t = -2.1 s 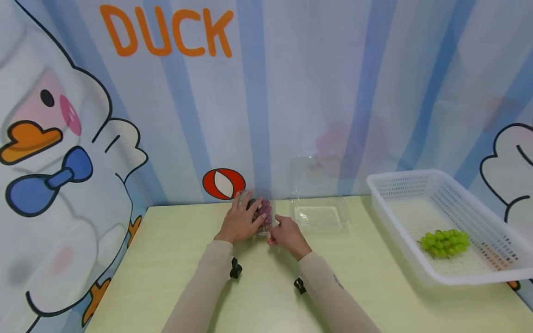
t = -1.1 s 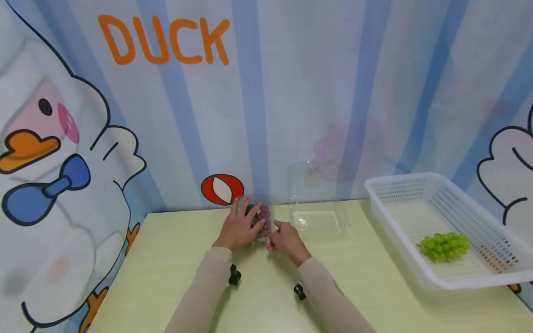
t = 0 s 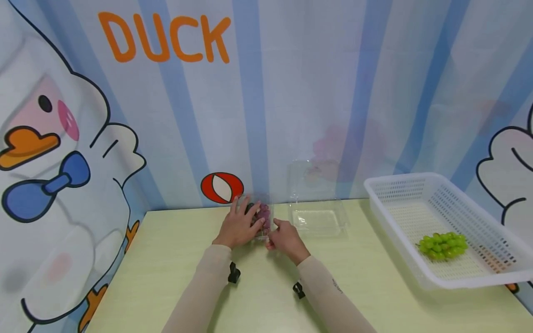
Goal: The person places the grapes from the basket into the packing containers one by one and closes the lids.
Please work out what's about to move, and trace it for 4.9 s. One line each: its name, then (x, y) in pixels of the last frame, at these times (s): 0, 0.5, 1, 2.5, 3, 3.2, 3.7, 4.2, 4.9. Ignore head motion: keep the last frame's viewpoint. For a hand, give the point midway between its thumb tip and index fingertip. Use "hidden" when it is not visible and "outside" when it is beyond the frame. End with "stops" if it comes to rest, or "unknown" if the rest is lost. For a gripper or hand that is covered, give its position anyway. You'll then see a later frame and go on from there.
left hand: (261, 207) (261, 208) (261, 207) (261, 207) (261, 207) (262, 206) (271, 203) (282, 203) (289, 203)
right hand: (271, 221) (271, 220) (271, 220) (271, 220) (271, 220) (271, 219) (274, 222) (287, 217) (311, 211)

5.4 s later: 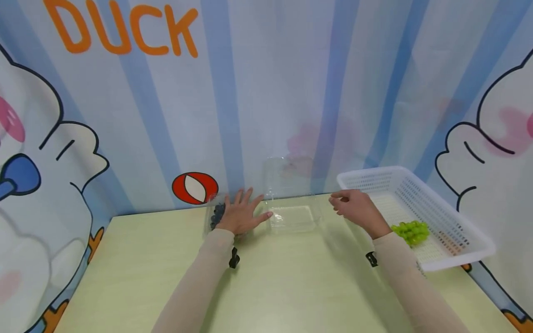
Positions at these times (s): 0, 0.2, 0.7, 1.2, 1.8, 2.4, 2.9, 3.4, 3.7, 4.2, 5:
right hand: (324, 196) (340, 195) (374, 200) (388, 213) (396, 226) stops

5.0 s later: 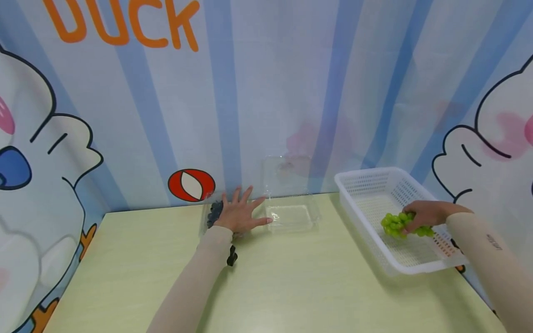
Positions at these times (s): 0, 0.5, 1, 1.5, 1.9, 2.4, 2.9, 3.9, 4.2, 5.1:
bunch of green grapes: (405, 225) (401, 215) (393, 205) (379, 198) (366, 196) (356, 195) (348, 194) (334, 190) (325, 191) (310, 196)
right hand: (389, 224) (385, 214) (378, 203) (364, 196) (353, 195) (343, 195) (337, 194) (324, 191) (316, 191) (302, 195)

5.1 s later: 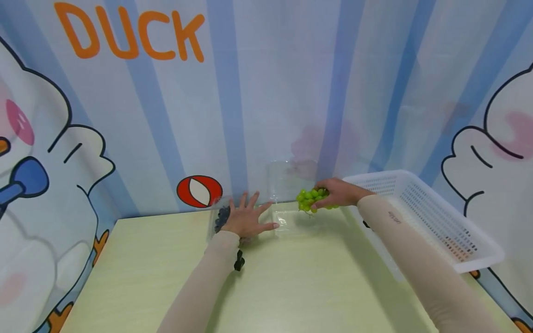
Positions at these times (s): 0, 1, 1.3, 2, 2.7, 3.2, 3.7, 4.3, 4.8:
bunch of green grapes: (316, 200) (303, 205) (299, 208) (293, 214) stops
right hand: (308, 199) (296, 204) (293, 207) (289, 211) (289, 212) (289, 214) (289, 210) stops

